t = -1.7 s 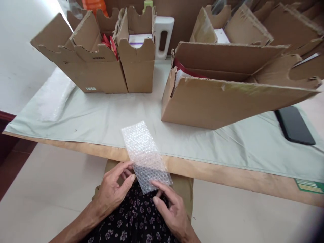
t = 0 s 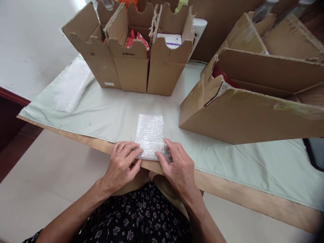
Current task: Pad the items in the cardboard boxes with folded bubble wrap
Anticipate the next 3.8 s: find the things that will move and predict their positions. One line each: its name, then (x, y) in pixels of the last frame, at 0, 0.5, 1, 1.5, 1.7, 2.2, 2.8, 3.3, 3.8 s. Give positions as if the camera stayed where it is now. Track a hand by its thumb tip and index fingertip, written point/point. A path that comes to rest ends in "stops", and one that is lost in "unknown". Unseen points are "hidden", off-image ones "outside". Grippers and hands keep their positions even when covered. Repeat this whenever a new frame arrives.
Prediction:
bubble wrap sheet: (150, 136) (158, 145) (165, 138) (162, 149) (160, 159) (165, 159) (160, 150) (165, 165) (166, 160)
left hand: (138, 155)/(145, 151) (139, 150)/(142, 148) (151, 139)/(153, 133) (158, 158)/(161, 145) (147, 153)/(160, 139) (149, 163)/(156, 138) (157, 171)/(165, 159) (155, 161)/(164, 155) (157, 163)/(162, 140)
right hand: (160, 151)/(161, 141) (162, 154)/(157, 145) (159, 157)/(155, 145) (164, 162)/(164, 156) (162, 166)/(162, 163) (168, 164)/(165, 164) (157, 163)/(152, 155) (178, 162)/(174, 152) (158, 177)/(164, 153)

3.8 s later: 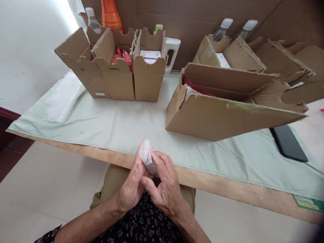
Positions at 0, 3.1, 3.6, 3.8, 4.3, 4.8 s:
bubble wrap sheet: (147, 156) (210, 95) (213, 94) (213, 94) (157, 110) (164, 108)
cardboard box with white and maroon bag: (230, 105) (230, 105) (230, 105) (232, 107) (165, 123) (181, 111)
left hand: (140, 160)/(148, 141) (195, 111)/(213, 101) (168, 124)/(162, 103) (199, 126)/(182, 102) unknown
right hand: (143, 174)/(148, 152) (214, 101)/(202, 107) (271, 144)/(270, 136) (241, 130)/(237, 125) (212, 140)/(199, 132) (218, 114)/(205, 102)

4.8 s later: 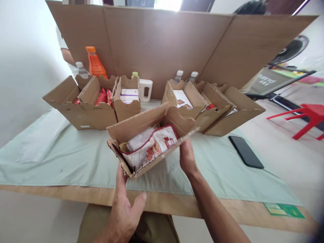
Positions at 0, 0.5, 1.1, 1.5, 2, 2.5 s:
bubble wrap sheet: (140, 138) (138, 134) (148, 123) (152, 100) stops
cardboard box with white and maroon bag: (152, 142) (147, 134) (159, 123) (161, 107) (156, 96) (156, 96)
left hand: (140, 189)/(122, 163) (152, 193)/(135, 164) (168, 177)/(159, 148) (169, 141)/(161, 122) (148, 160)/(151, 155) (120, 135)/(122, 134)
right hand: (182, 140)/(174, 129) (169, 126)/(168, 114) (174, 130)/(165, 128) (176, 131)/(169, 130) (163, 134)/(160, 133) (135, 108)/(131, 101)

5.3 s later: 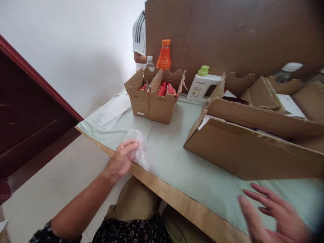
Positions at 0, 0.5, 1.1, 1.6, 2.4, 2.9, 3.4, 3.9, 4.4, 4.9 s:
bubble wrap sheet: (139, 148) (222, 221) (203, 231) (201, 202) (207, 200) (212, 219) (197, 213) (202, 218) (214, 191) (202, 186)
left hand: (140, 142)/(136, 147) (197, 231)/(189, 229) (192, 207)/(182, 210) (181, 222)/(177, 228) (189, 199)/(193, 177) (168, 222)/(182, 175) (170, 191)/(171, 176) (168, 188)/(163, 191) (182, 176)/(186, 162) (194, 221)/(198, 191)
right hand: (240, 196)/(243, 193) (261, 229)/(225, 208) (217, 235)/outside (224, 174)/(220, 166) outside/(241, 240) outside (240, 226)/(237, 227) (243, 223)/(248, 231) (258, 216)/(275, 202) (211, 220)/(219, 194)

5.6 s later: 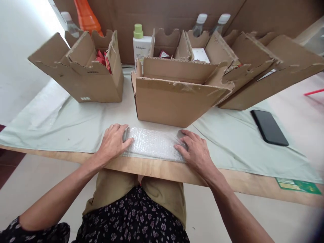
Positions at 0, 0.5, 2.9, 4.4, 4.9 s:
cardboard box with white and purple cartons: (177, 93) (177, 93) (177, 93) (182, 120) (111, 103)
bubble wrap sheet: (154, 144) (164, 144) (179, 81) (175, 116) (107, 103)
left hand: (130, 137)/(127, 127) (136, 140)/(135, 125) (131, 62)/(129, 56) (129, 141)/(122, 118) (123, 153)/(92, 131)
right hand: (176, 142)/(178, 143) (188, 146)/(194, 135) (252, 74)/(245, 78) (216, 134)/(218, 118) (144, 80)/(147, 69)

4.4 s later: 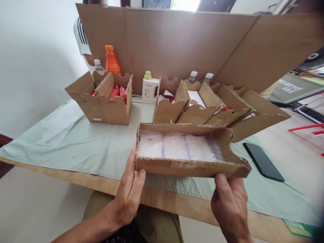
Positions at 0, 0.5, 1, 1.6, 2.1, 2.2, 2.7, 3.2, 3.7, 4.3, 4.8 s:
cardboard box with white and purple cartons: (186, 152) (129, 131) (129, 125) (142, 111) (146, 100) (146, 99) (144, 91) stops
bubble wrap sheet: (180, 146) (122, 128) (127, 126) (143, 105) (147, 93) stops
cardboard box with red snack packets: (116, 99) (116, 99) (116, 99) (116, 99) (116, 99) (116, 99) (116, 99) (114, 101) (150, 146) (161, 127) (160, 125)
left hand: (139, 166)/(134, 143) (131, 177)/(107, 153) (144, 181)/(125, 155) (151, 153)/(144, 130) (158, 129)/(151, 112) (158, 129)/(152, 111) (111, 136)/(107, 127) (90, 130)/(86, 125) (94, 146)/(98, 137) (133, 146)/(123, 128) (137, 149)/(125, 128)
right hand: (215, 166)/(215, 151) (155, 114)/(155, 104) (150, 111)/(154, 102) (156, 126)/(151, 124) (157, 127)/(155, 124) (157, 127)/(155, 124) (138, 121)/(137, 113) (121, 110)/(117, 113) (200, 154)/(199, 141) (173, 146)/(176, 145) (171, 144)/(174, 145)

